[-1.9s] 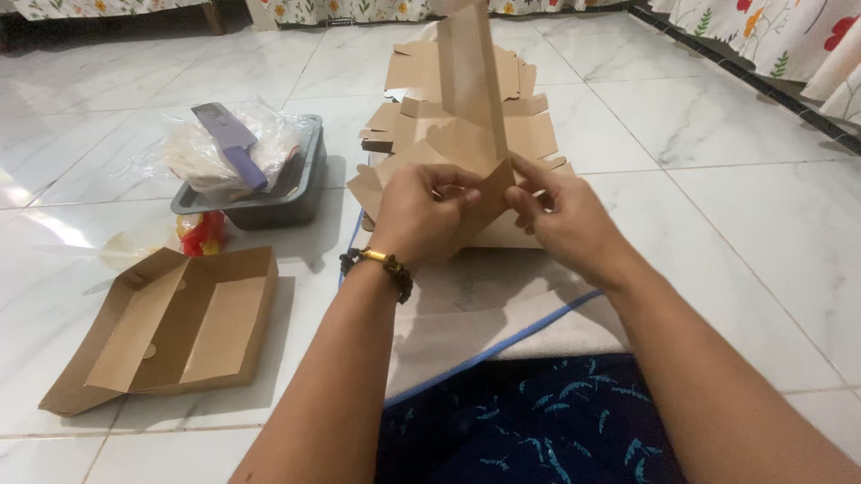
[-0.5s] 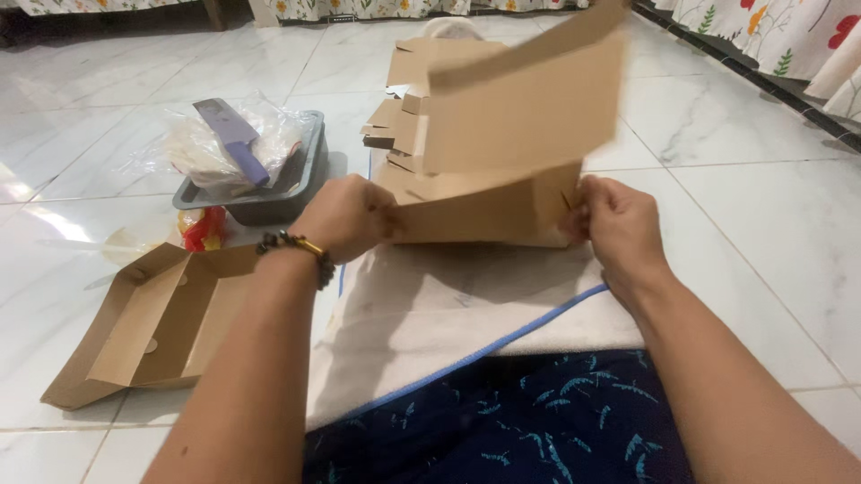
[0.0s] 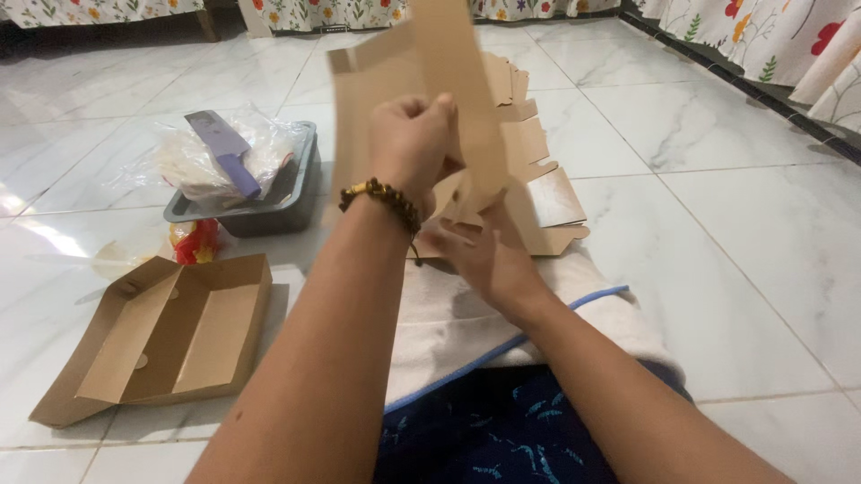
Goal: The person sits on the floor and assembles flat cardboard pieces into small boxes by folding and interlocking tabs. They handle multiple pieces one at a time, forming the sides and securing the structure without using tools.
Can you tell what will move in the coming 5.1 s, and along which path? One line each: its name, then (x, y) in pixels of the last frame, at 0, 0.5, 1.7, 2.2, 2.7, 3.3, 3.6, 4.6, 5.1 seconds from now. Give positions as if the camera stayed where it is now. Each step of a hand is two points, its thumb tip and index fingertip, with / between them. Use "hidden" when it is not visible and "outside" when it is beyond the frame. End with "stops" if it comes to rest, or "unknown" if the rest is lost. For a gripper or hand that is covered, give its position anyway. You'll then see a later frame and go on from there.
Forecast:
brown cardboard box with lid: (437, 114) (464, 150) (390, 177) (420, 161) (444, 135) (452, 128) (447, 132) (404, 126) (410, 178)
left hand: (451, 94)/(460, 111) (518, 224)/(499, 169) (418, 150)/(412, 132) (432, 160)/(431, 132) (456, 170)/(455, 158) (470, 163)/(461, 157) (467, 151)/(458, 136) (447, 131)/(446, 100) (475, 232)/(494, 219)
right hand: (420, 231)/(458, 179) (537, 147)/(510, 184) (464, 217)/(453, 168) (454, 201)/(449, 196) (471, 167)/(487, 175) (493, 155)/(498, 153) (493, 157)/(495, 144) (494, 164)/(492, 226) (491, 172)/(496, 202)

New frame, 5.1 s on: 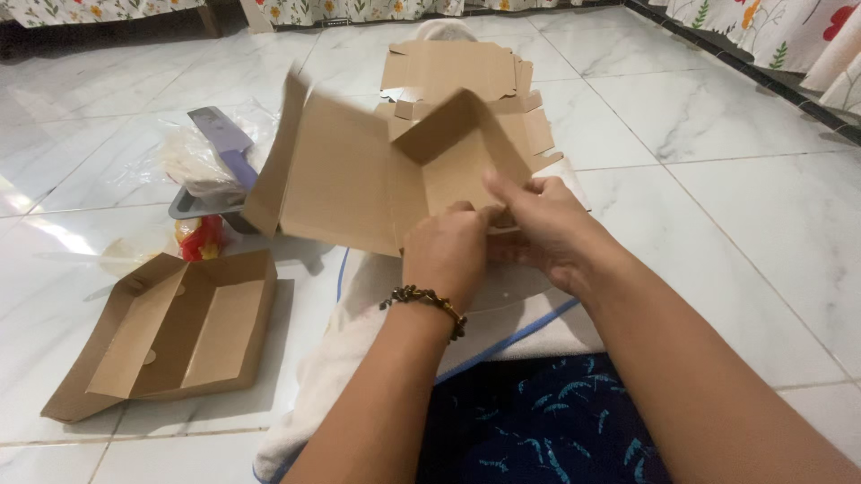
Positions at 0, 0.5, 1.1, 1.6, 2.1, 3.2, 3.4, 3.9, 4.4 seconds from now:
brown cardboard box with lid: (410, 175) (415, 176) (385, 202) (413, 183) (436, 174) (438, 163) (433, 156) (415, 167) (476, 151)
left hand: (476, 229)/(496, 215) (478, 231)/(495, 226) (473, 204)/(464, 208) (465, 202)/(453, 203) (471, 200)/(462, 204) (456, 199)/(451, 198) (450, 200)/(446, 199) (456, 201)/(457, 202) (453, 163)/(355, 105)
right hand: (492, 168)/(498, 198) (529, 210)/(513, 208) (489, 212)/(493, 171) (483, 202)/(493, 161) (484, 187)/(511, 165) (494, 186)/(501, 122) (499, 190)/(485, 152) (491, 197)/(486, 188) (534, 169)/(529, 180)

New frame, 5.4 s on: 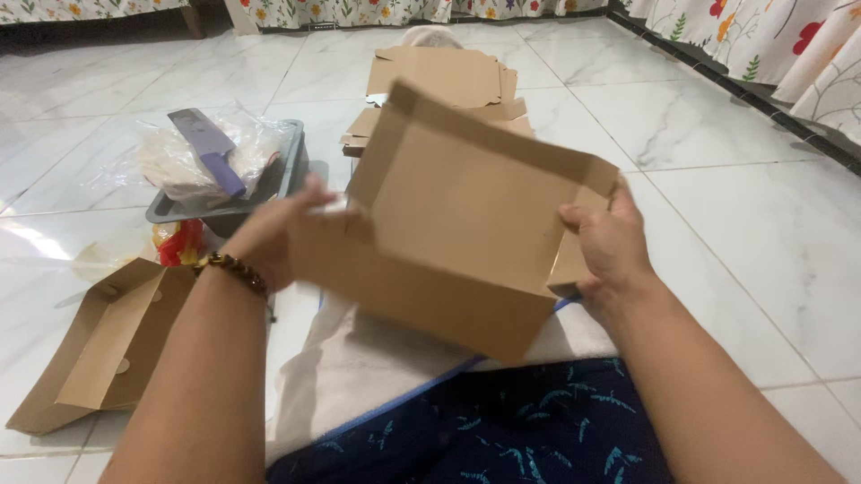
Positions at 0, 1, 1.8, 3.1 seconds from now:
brown cardboard box with lid: (457, 222) (454, 173) (416, 151) (381, 159)
left hand: (316, 184)/(342, 209) (489, 193)/(480, 184) (459, 165)/(446, 165) (452, 171)/(441, 169)
right hand: (564, 207)/(583, 164) (487, 213)/(495, 170) (485, 172)/(483, 171) (475, 175)/(474, 170)

